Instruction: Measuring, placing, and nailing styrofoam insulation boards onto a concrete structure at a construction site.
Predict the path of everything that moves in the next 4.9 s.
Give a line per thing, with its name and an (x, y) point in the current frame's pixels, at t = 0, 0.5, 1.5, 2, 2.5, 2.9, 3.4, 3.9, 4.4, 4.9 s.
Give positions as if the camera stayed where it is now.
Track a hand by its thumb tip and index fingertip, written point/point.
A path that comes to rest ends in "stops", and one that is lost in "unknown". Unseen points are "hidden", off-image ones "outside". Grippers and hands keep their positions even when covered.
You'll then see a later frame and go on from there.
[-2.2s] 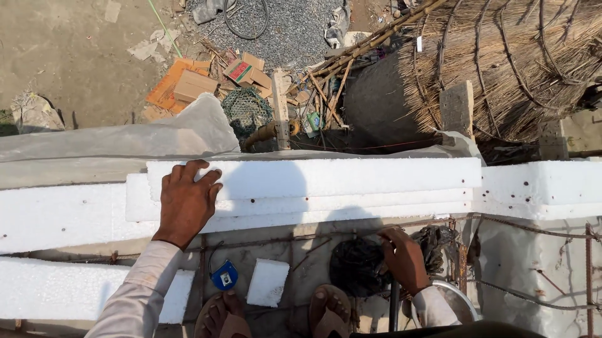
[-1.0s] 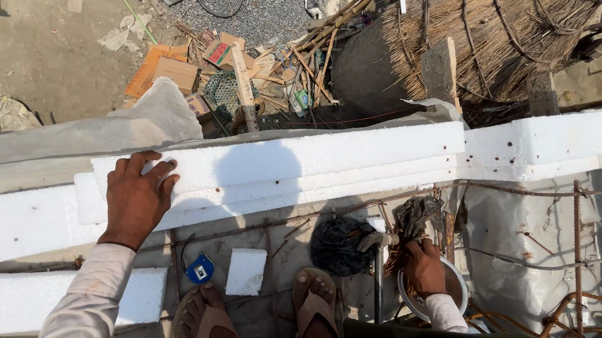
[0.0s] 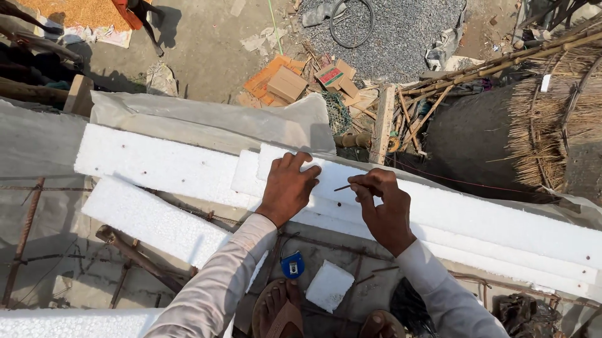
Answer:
claw hammer: hidden hidden hidden (459, 332) (478, 315) (365, 233) (366, 227) (347, 217) (345, 212) (351, 208)
rusty nail: (343, 188) (328, 181) (327, 185) (320, 182) stops
right hand: (356, 185)/(364, 173) (340, 182)/(336, 173) (347, 210)/(332, 188) outside (462, 337)/(450, 328) (366, 247)/(359, 258) (358, 238)/(354, 242) (353, 233)/(353, 237) stops

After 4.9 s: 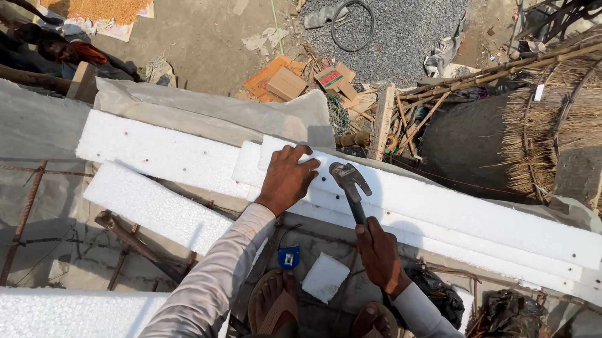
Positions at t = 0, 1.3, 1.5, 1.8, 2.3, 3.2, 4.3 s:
claw hammer: (357, 208) (372, 288) (383, 303) (399, 333) stops
left hand: (314, 176)/(318, 166) (316, 175)/(320, 166) (312, 175)/(315, 165) (311, 179)/(314, 166) (369, 206)/(370, 195) (444, 300)/(439, 296) (466, 302)/(462, 297)
right hand: (359, 228)/(361, 240) (386, 318)/(391, 308) (420, 318)/(418, 311) outside outside outside (485, 299)/(489, 295)

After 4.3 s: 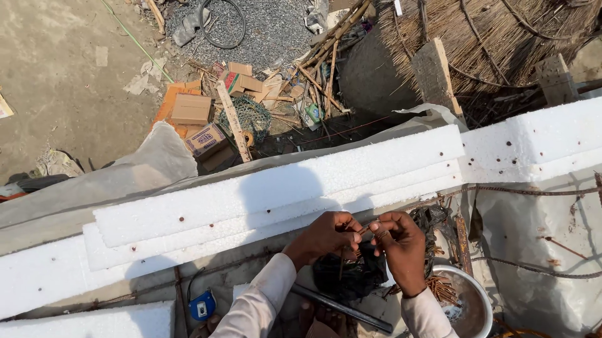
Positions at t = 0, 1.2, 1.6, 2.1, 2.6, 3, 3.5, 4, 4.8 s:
claw hammer: (329, 302) (301, 275) (312, 277) (317, 212) (293, 207) (293, 210) (281, 208) (282, 206) (320, 275)
rusty nail: (365, 228) (245, 171) (249, 180) (247, 188) stops
small bunch of rusty nails: (342, 263) hidden hidden hidden hidden hidden hidden hidden (268, 196)
left hand: (359, 238)/(359, 233) (256, 177)/(256, 170) (258, 182)/(258, 177) (250, 179)/(249, 166) (249, 185)/(243, 166) (247, 183)/(242, 165) (248, 183)/(244, 164) (247, 186)/(243, 167) (272, 169)/(277, 162)
right hand: (375, 225)/(378, 219) (330, 298)/(328, 277) (335, 296)/(335, 282) (331, 240)/(336, 235) (308, 229)/(311, 227) (305, 227)/(308, 227) (303, 226)/(306, 220) (295, 224)/(300, 228) (332, 290)/(328, 293)

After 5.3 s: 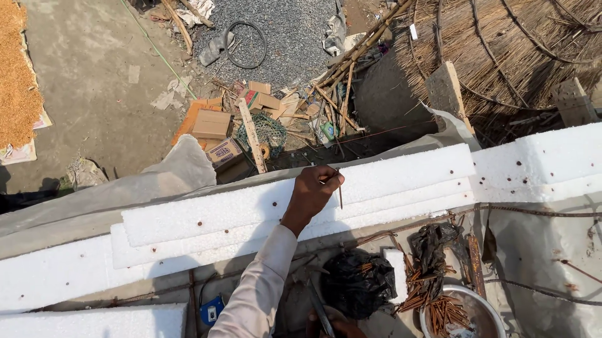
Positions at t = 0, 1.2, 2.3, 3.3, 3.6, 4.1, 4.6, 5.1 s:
claw hammer: (320, 310) (318, 299) (364, 210) (365, 210) (367, 214) (359, 213) (359, 281) (349, 290)
rusty nail: (340, 194) (338, 184) stops
rusty nail: hidden hidden hidden hidden hidden hidden (339, 201) (399, 168)
left hand: (342, 178)/(339, 178) (333, 190)/(337, 186) (322, 193)/(314, 172) (321, 194)/(313, 170) (322, 193)/(313, 169) (320, 195)/(312, 169) (342, 173)/(343, 162) (403, 156)/(401, 153)
right hand: (334, 320)/(317, 311) (326, 321)/(315, 310) (370, 232)/(374, 239) (366, 233)/(375, 241) (370, 234)/(377, 239) (364, 238)/(370, 249) (364, 304)/(363, 319) (352, 309)/(349, 323)

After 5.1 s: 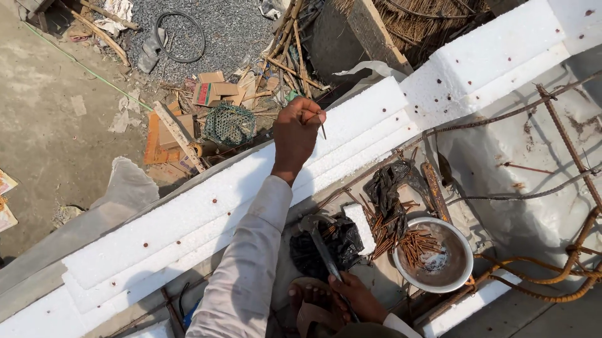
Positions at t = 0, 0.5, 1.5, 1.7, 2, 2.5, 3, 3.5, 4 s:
claw hammer: (326, 258) (326, 264) (355, 174) (366, 160) (356, 170) (358, 169) (359, 162) (348, 175) (353, 182)
left hand: (323, 116)/(320, 114) (333, 127)/(334, 123) (318, 164)/(313, 153) stops
right hand: (332, 274)/(334, 288) (331, 281)/(331, 293) (356, 184)/(361, 197) (362, 178)/(367, 195) (357, 180)/(360, 194) (357, 185)/(361, 198) (356, 181)/(364, 196) (353, 184)/(360, 197) (351, 197)/(356, 214)

